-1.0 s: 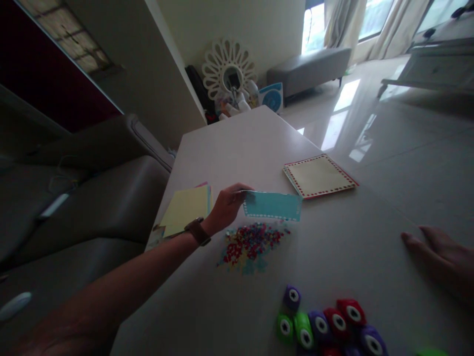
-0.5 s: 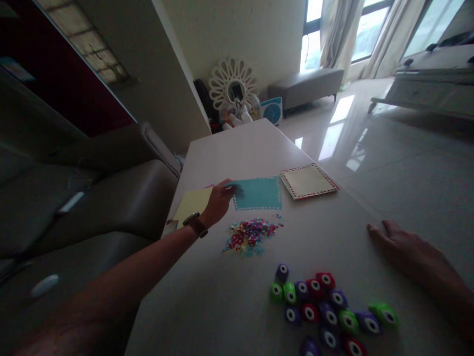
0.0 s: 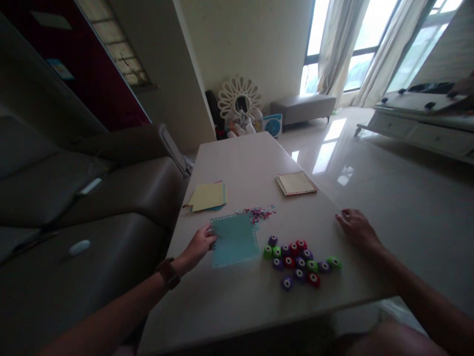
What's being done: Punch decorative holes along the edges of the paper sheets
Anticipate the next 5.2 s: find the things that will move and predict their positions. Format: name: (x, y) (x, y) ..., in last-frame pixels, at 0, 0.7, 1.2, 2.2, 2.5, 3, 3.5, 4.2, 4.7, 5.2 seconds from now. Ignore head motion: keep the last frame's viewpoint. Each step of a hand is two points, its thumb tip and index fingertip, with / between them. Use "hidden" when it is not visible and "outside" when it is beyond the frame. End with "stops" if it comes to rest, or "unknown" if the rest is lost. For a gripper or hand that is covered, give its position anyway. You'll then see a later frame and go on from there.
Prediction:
light blue paper sheet with punched border: (235, 239) (222, 263) (222, 293) (224, 286) (225, 283) stops
red craft punch: (289, 262) (289, 262) (289, 262) (289, 262) (293, 261) (293, 258) (264, 289) (260, 292) stops
left hand: (221, 239)/(223, 229) (239, 312)/(242, 283) (232, 330)/(241, 330) (237, 318)/(241, 318) (236, 313)/(241, 313) (237, 312)/(242, 313) (236, 310)/(242, 310) stops
right hand: (338, 214)/(342, 214) (285, 235)/(281, 235) (275, 249)/(271, 249) (283, 260)/(284, 263) (290, 261)/(288, 262) (293, 260)/(292, 260) (259, 292)/(265, 293) (255, 293)/(262, 293) stops

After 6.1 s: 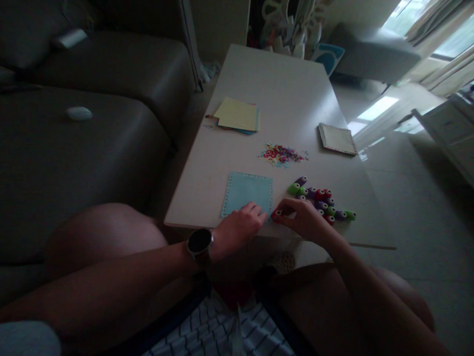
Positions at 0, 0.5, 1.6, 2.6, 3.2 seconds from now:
red craft punch: (277, 215) (275, 214) (274, 212) (282, 210) (293, 213)
left hand: (257, 222)/(260, 222) (257, 225)/(261, 223) (255, 224)/(273, 215) (250, 222)/(268, 215) (252, 222)/(255, 217)
right hand: (275, 215)/(277, 217) (275, 212)/(275, 215) (272, 212)/(272, 216) (278, 208)/(281, 208) (291, 215)/(282, 213)

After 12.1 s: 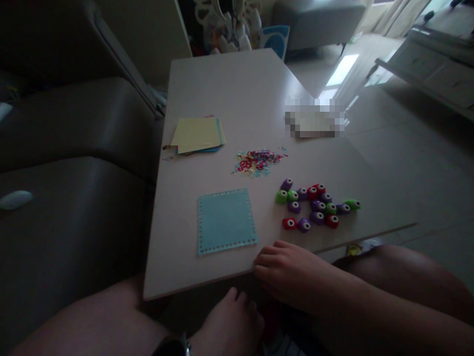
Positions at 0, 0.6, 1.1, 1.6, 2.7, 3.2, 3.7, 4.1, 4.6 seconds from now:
left hand: (255, 322)/(254, 324) (255, 324)/(253, 325) (267, 327)/(263, 324) (270, 322)/(270, 322) (271, 320)/(270, 320) (274, 326)/(273, 320) (273, 326)/(270, 321) (274, 321)/(271, 317) (272, 325)/(273, 319)

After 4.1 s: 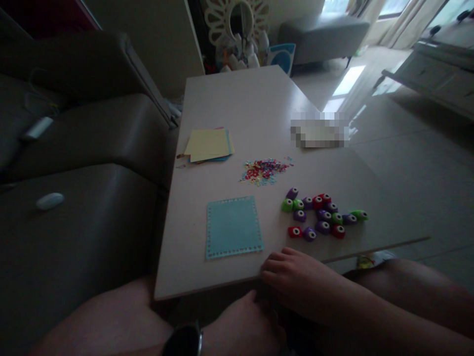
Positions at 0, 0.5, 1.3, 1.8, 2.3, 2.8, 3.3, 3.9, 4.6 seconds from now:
light blue paper sheet with punched border: (233, 226) (233, 226) (233, 226) (234, 225) (239, 224) (258, 206) (304, 162) (312, 131) (319, 132)
left hand: (280, 331)/(276, 327) (278, 334)/(278, 329) (259, 274)/(261, 280) (245, 250)/(252, 242) (256, 247)/(256, 250) (228, 190)/(220, 191) (255, 207)/(248, 190) (260, 233)/(269, 221) unknown
right hand: (269, 290)/(270, 288) (269, 289)/(270, 288) (297, 228)/(295, 228) (311, 230)/(299, 225) (298, 241)/(287, 231) (287, 228)/(279, 206) (345, 155)/(337, 146) (336, 131)/(329, 130) (321, 203)/(314, 205)

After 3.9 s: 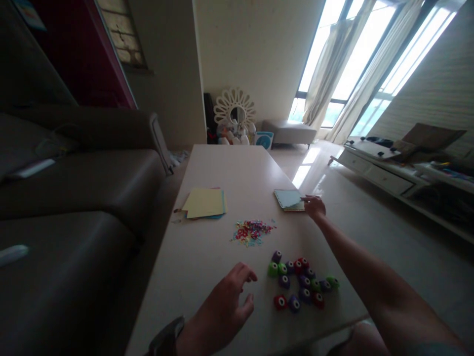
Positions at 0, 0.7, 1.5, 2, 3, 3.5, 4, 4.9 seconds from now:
stack of colored paper with yellow top sheet: (204, 203) (207, 204) (210, 205) (215, 224) (231, 283) (232, 283) stops
right hand: (306, 202)/(301, 200) (299, 270)/(294, 272) (291, 267)/(285, 271) (261, 279)/(261, 255) (241, 295)/(239, 284) (243, 296)/(240, 278) stops

